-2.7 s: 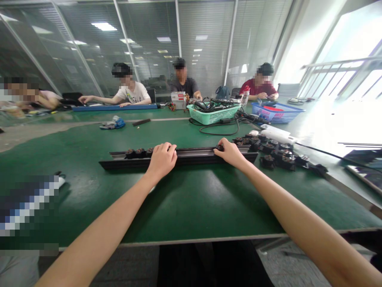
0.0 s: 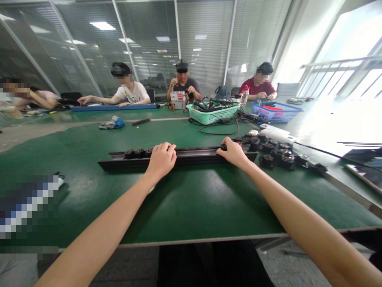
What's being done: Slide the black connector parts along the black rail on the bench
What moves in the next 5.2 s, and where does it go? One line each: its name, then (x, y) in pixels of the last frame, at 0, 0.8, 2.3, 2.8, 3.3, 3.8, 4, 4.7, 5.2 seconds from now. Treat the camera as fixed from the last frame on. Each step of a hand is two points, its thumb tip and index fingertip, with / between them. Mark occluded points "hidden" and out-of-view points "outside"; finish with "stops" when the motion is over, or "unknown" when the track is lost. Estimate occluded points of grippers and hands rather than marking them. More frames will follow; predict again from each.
black connector part: (223, 147) (224, 146) (227, 146) (228, 146) (228, 147) (229, 146) (229, 146) stops
right hand: (219, 149)/(221, 146) (219, 150)/(222, 146) (221, 150)/(225, 146) (222, 150)/(226, 146) stops

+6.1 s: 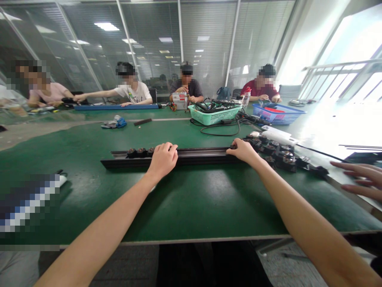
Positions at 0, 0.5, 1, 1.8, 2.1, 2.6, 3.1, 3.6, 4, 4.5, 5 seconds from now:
right hand: (227, 151)/(231, 148) (228, 150)/(233, 147) (229, 150)/(233, 147) (232, 150)/(236, 146) (233, 150)/(236, 147) (234, 150)/(235, 147) (232, 148)/(235, 147) (234, 148)/(237, 146) stops

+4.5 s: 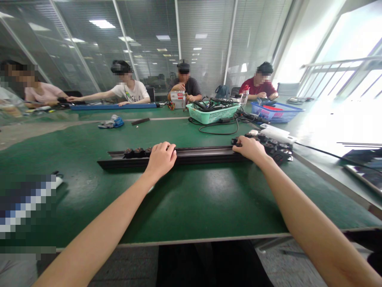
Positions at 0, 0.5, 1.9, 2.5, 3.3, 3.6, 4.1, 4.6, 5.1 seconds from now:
black connector part: (239, 144) (239, 144) (242, 143) (243, 143) (243, 142) (244, 142) (244, 143) (245, 143) (248, 142)
right hand: (234, 147)/(238, 145) (234, 146)/(238, 144) (239, 145)/(245, 142) (241, 145)/(247, 142) stops

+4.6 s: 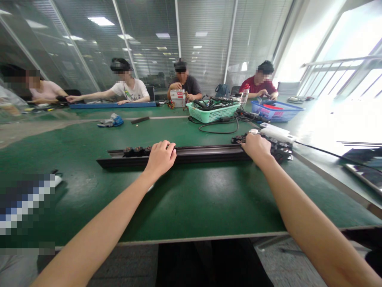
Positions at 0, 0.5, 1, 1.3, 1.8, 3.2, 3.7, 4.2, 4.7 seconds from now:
black connector part: (245, 142) (248, 141) (249, 141) (249, 141) (250, 141) (253, 141) (254, 142) (254, 142) (257, 143)
right hand: (243, 144)/(248, 142) (244, 143)/(248, 143) (245, 144)/(249, 143) (245, 144)/(249, 143) (246, 144)/(250, 143) (251, 144)/(253, 140) (252, 144)/(255, 139) (252, 144)/(256, 139) (258, 144)/(259, 140)

